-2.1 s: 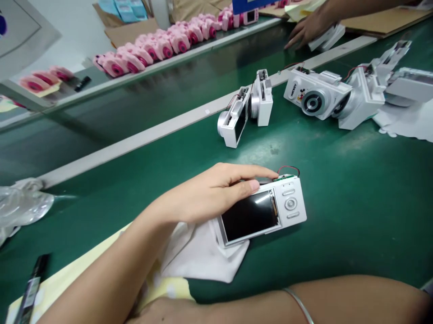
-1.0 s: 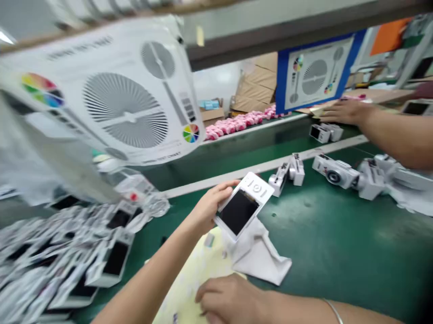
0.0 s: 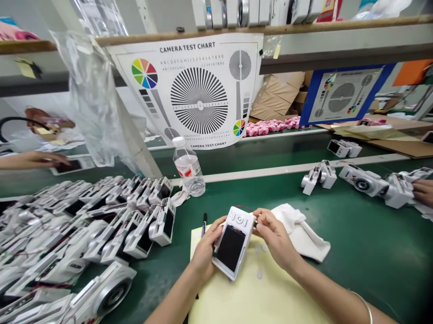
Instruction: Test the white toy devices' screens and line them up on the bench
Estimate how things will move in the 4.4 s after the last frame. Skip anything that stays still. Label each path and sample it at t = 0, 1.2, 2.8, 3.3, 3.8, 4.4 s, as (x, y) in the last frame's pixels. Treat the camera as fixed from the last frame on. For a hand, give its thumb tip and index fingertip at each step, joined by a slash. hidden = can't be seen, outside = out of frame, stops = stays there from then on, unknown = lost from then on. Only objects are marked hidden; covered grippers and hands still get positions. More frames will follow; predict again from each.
white toy camera: (233, 242) (238, 254) (245, 234) (244, 240) (243, 246) (239, 250)
left hand: (226, 224)/(230, 217) (233, 233)/(239, 223) unknown
right hand: (255, 222)/(261, 230) (257, 231)/(244, 216) (255, 225)/(243, 213) unknown

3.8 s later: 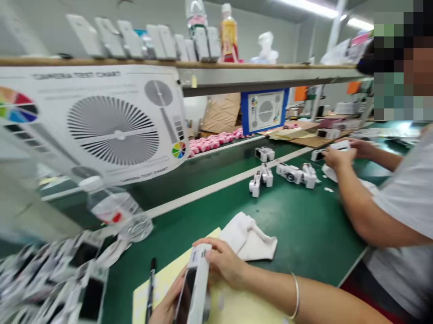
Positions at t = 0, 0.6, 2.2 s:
white toy camera: (194, 286) (192, 291) (205, 270)
right hand: (203, 255)/(195, 246) (204, 254)/(198, 245) (214, 239)/(211, 247)

